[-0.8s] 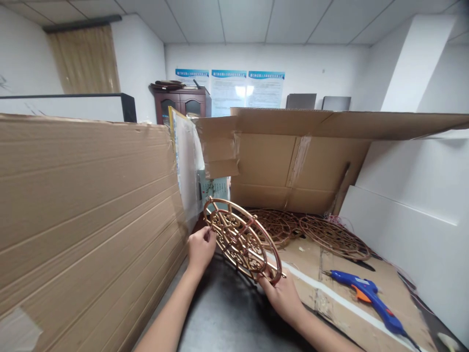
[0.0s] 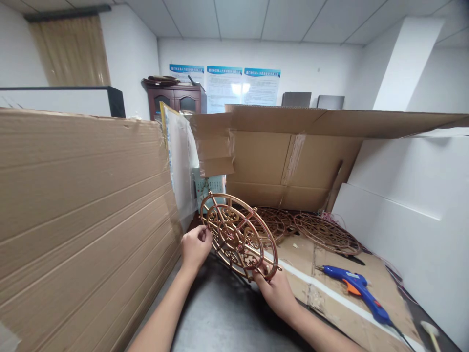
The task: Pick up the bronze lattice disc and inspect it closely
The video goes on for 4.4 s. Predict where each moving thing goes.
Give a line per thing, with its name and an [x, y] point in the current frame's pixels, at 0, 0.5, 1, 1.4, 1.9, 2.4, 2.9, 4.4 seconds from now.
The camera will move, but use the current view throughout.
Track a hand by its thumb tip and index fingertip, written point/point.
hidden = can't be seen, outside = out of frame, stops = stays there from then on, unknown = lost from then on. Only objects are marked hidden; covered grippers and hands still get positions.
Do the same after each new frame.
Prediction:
right hand: [256, 269]/[251, 277] [254, 269]/[245, 267] [253, 269]/[244, 268] [254, 269]/[245, 266] [253, 271]/[243, 264] [253, 271]/[241, 263] [252, 271]/[240, 263] [256, 268]/[244, 265]

